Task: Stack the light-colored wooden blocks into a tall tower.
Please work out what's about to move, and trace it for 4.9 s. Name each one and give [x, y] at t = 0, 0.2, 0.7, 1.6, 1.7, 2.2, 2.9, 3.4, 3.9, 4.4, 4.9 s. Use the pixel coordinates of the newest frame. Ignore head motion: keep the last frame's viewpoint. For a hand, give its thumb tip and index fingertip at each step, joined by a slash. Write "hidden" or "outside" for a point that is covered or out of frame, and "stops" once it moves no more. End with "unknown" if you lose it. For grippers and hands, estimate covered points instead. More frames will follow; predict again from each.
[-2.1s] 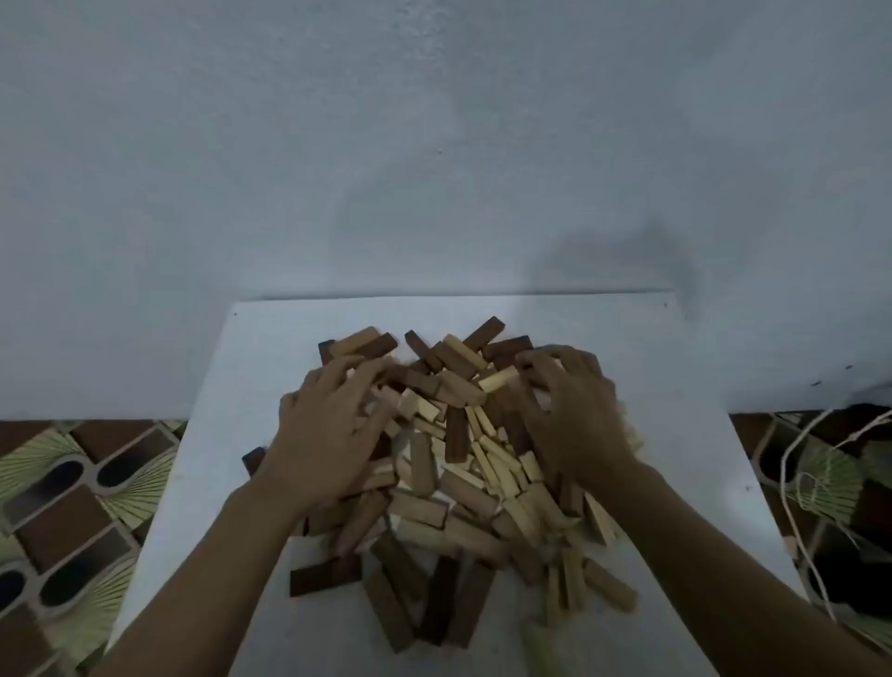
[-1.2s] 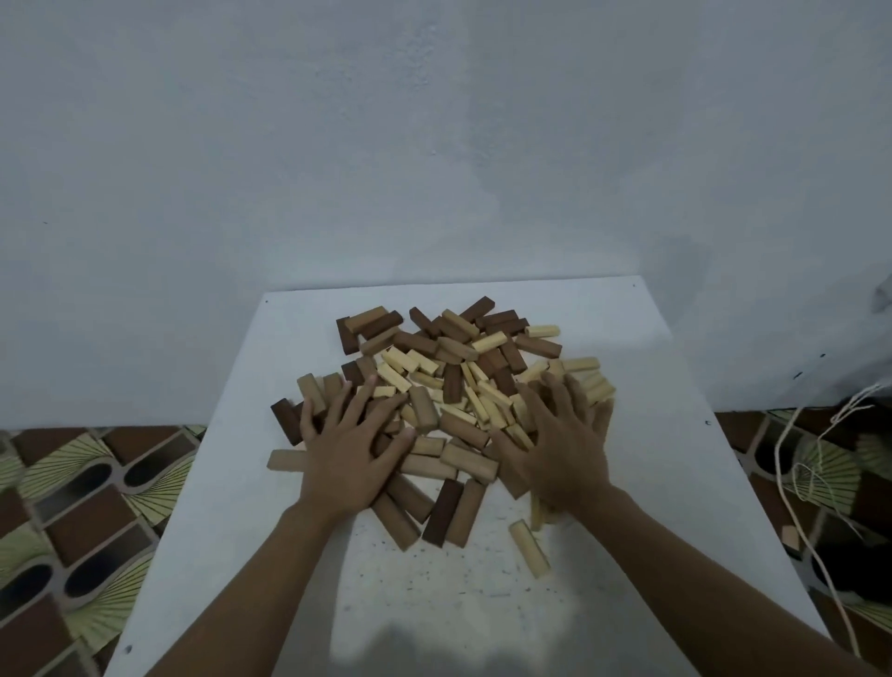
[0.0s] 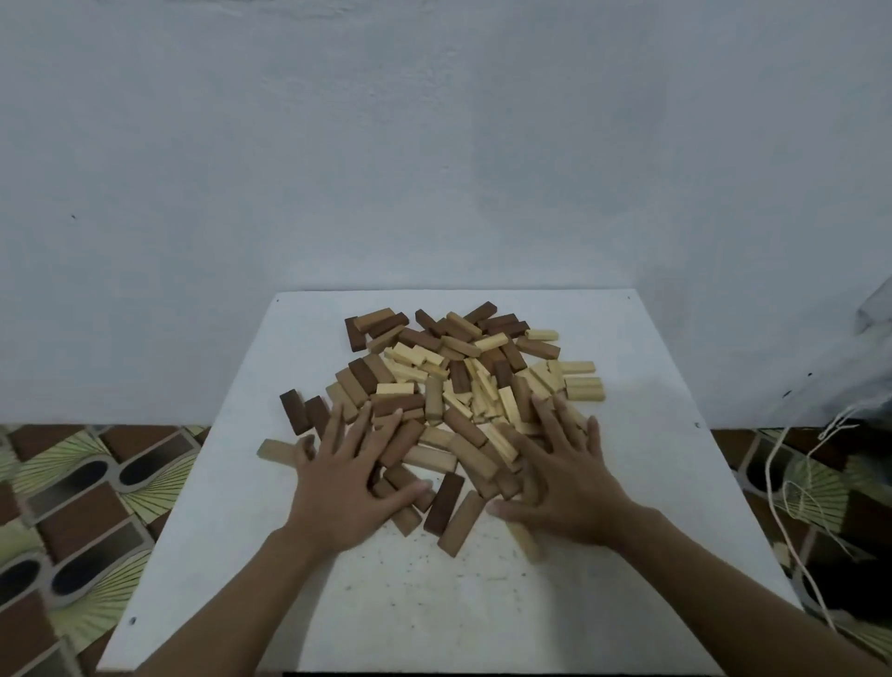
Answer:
pile of light and dark wooden blocks: [449, 402] [451, 401] [439, 385] [444, 383] [435, 379] [451, 372] [449, 375] [449, 372] [451, 374] [449, 375] [456, 380]
left hand: [423, 477]/[400, 408] [425, 464]/[398, 403] [384, 417]/[372, 381] [425, 482]/[409, 422] [422, 477]/[406, 422] [428, 358]/[414, 338] [466, 491]/[468, 445] [463, 470]/[469, 429] [498, 492]/[474, 443] [436, 383]/[443, 372] [439, 303]/[420, 282]
right hand: [492, 502]/[497, 417] [478, 491]/[493, 424] [472, 456]/[480, 411] [441, 410]/[439, 409] [446, 374]/[448, 377] [475, 411]/[486, 364] [500, 385]/[505, 384] [475, 394]/[488, 370] [496, 459]/[514, 421] [459, 349]/[455, 339] [473, 288]/[489, 283]

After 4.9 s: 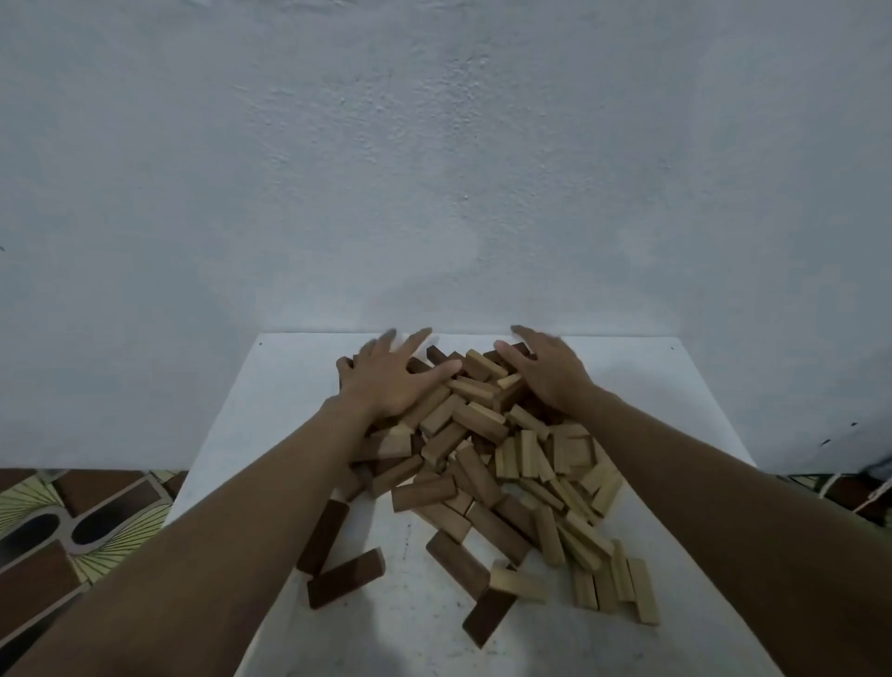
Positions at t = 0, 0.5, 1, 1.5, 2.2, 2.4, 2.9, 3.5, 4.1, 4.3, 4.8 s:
pile of light and dark wooden blocks: [474, 454] [476, 463] [467, 477] [468, 470] [453, 478] [464, 482] [466, 480] [462, 477] [451, 492] [446, 480] [466, 489]
left hand: [455, 362]/[430, 330] [467, 357]/[452, 361] [453, 436]/[457, 437] [362, 383]/[366, 363] [410, 431]/[419, 397] [375, 518]/[345, 446] [387, 569]/[364, 535] [415, 568]/[377, 565] [408, 420]/[397, 458] [403, 428]/[408, 446] [409, 625]/[372, 499]
right hand: [497, 343]/[510, 330] [474, 354]/[485, 350] [490, 446]/[474, 438] [549, 390]/[546, 378] [483, 435]/[480, 420] [531, 502]/[561, 443] [537, 539]/[575, 515] [525, 510]/[554, 499] [441, 421]/[450, 418] [419, 459]/[426, 436] [502, 604]/[542, 502]

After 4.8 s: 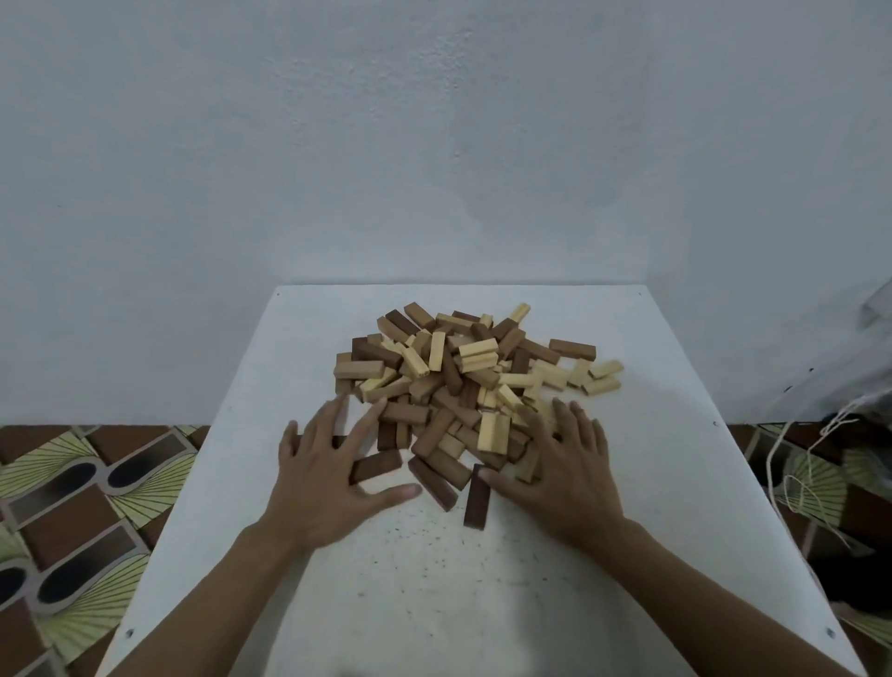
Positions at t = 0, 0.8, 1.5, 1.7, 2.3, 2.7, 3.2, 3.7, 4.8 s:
pile of light and dark wooden blocks: [457, 388] [463, 383] [450, 376] [458, 375] [461, 364] [463, 348] [464, 360] [469, 362] [462, 356]
left hand: [413, 483]/[381, 397] [402, 346]/[397, 349] [440, 483]/[419, 380] [449, 523]/[433, 397] [463, 440]/[433, 349] [462, 412]/[433, 327] [422, 289]/[422, 285] [457, 292]/[463, 299] [404, 427]/[408, 411]
right hand: [486, 469]/[520, 404] [507, 426]/[523, 421] [440, 426]/[447, 377] [460, 534]/[463, 434] [471, 460]/[469, 377] [470, 436]/[467, 354] [514, 292]/[515, 289] [545, 308]/[537, 314] [495, 442]/[493, 434]

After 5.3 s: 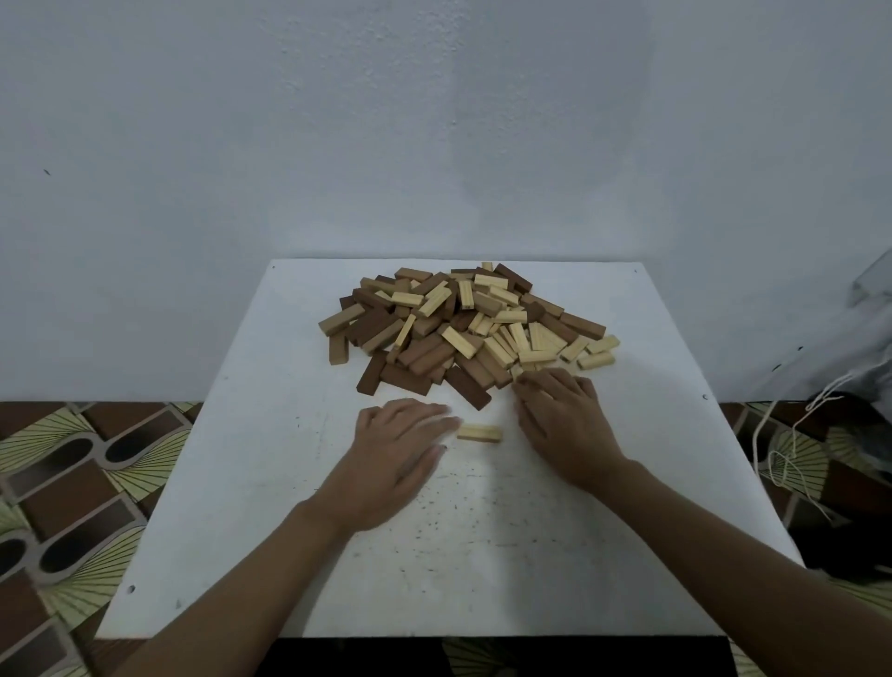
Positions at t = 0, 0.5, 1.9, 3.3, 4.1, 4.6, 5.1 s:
light wooden block: [479, 433] [419, 447] [471, 458] [471, 458] [464, 459] stops
light wooden block: [519, 374] [514, 423] [474, 442] [461, 442] stops
light wooden block: hidden [534, 377] [452, 422] [460, 427] [463, 429] [464, 431] [457, 428]
left hand: [438, 443]/[458, 416] [404, 457]/[416, 443] [433, 429]/[443, 411] [435, 439]/[445, 405] [451, 462]/[448, 407] [453, 461]/[449, 418] [448, 462]/[446, 417]
right hand: [525, 402]/[519, 385] [521, 430]/[510, 423] [496, 452]/[479, 438] [491, 452]/[482, 413] [486, 452]/[479, 416] [481, 457]/[480, 423] [542, 397]/[540, 386]

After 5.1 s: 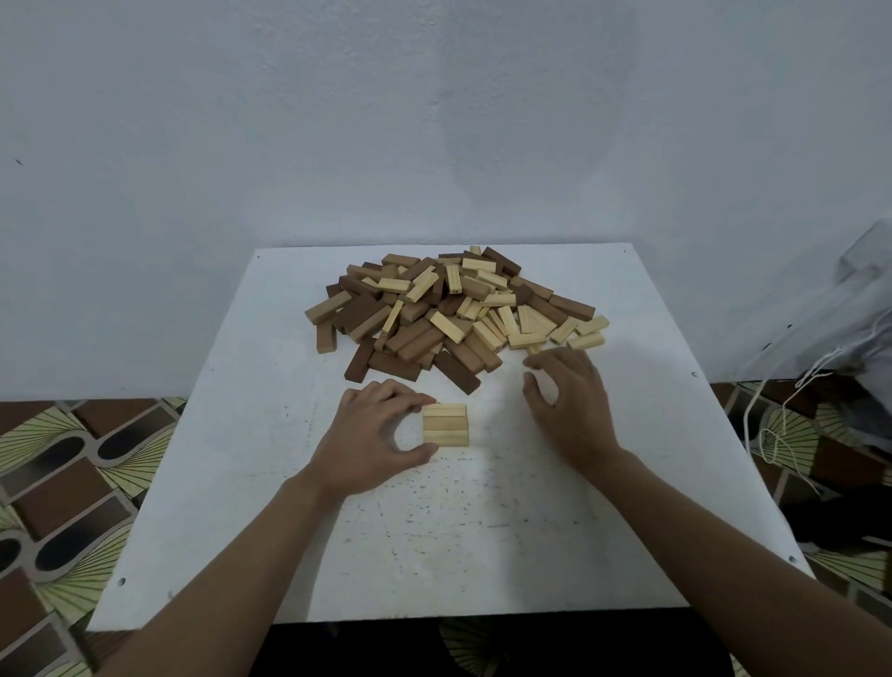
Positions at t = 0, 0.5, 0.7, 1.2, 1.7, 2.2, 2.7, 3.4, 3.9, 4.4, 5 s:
light wooden block: [446, 438] [406, 436] [405, 435] [399, 437] [392, 439] [392, 439] [392, 439] [392, 439] [392, 439] [392, 439] hidden
light wooden block: [446, 423] [406, 421] [405, 421] [401, 422] stops
light wooden block: [445, 409] [404, 411] [403, 411] [407, 413] stops
light wooden block: [535, 353] [529, 371] [521, 381] [496, 422] stops
light wooden block: [527, 339] [523, 352] [515, 361] [512, 381] [514, 411] [511, 420] stops
light wooden block: [587, 341] [587, 341] [587, 341] [587, 341] [587, 341] [587, 341] [588, 341] [522, 412] stops
left hand: [437, 444]/[435, 400] [398, 443]/[397, 399] [397, 443]/[396, 396] [475, 451]/[481, 426] [488, 448]/[493, 419] [486, 441]/[497, 420] [484, 447]/[502, 423] [481, 451]/[501, 429] [509, 441]/[501, 416] [522, 440]/[506, 404] [522, 439]/[509, 390]
right hand: [530, 377]/[529, 366] [534, 387]/[532, 375] [525, 400]/[522, 388] [513, 420]/[506, 417] [531, 420]/[517, 414] [520, 424]/[508, 421] [568, 377]/[565, 356] [515, 431]/[520, 416] [507, 444]/[521, 416] [515, 445]/[514, 400] [508, 442]/[507, 388]

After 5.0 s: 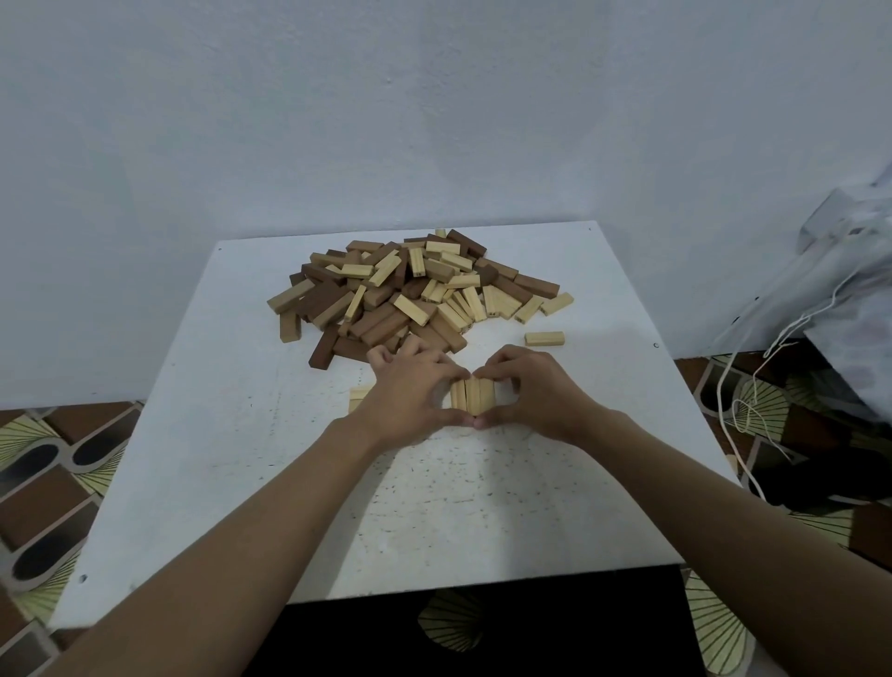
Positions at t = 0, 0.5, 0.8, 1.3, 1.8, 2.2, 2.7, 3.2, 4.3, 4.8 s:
light wooden block: [459, 396] [459, 397] [459, 396] [408, 392] [355, 401] [353, 403] [352, 404] [352, 403] [445, 401] [470, 408]
light wooden block: [472, 396] [473, 396] [473, 397] [424, 391] [369, 400] [369, 401] [367, 403] [367, 403] [461, 401] [486, 408]
light wooden block: [486, 395] [490, 394] [487, 395] [440, 391] [383, 399] [383, 400] [384, 401] [383, 402] [475, 399] [501, 407]
left hand: [485, 416]/[473, 369] [481, 418]/[466, 370] [485, 419]/[467, 377] [431, 419]/[418, 376] [372, 424]/[365, 384] [370, 426]/[366, 388] [362, 435]/[359, 374] [366, 426]/[365, 381] [467, 425]/[460, 385] [492, 433]/[486, 394]
right hand: [472, 420]/[471, 368] [481, 421]/[480, 367] [474, 424]/[469, 374] [423, 417]/[420, 372] [363, 420]/[367, 376] [361, 424]/[369, 377] [379, 430]/[384, 365] [374, 425]/[381, 373] [462, 424]/[464, 376] [489, 435]/[491, 389]

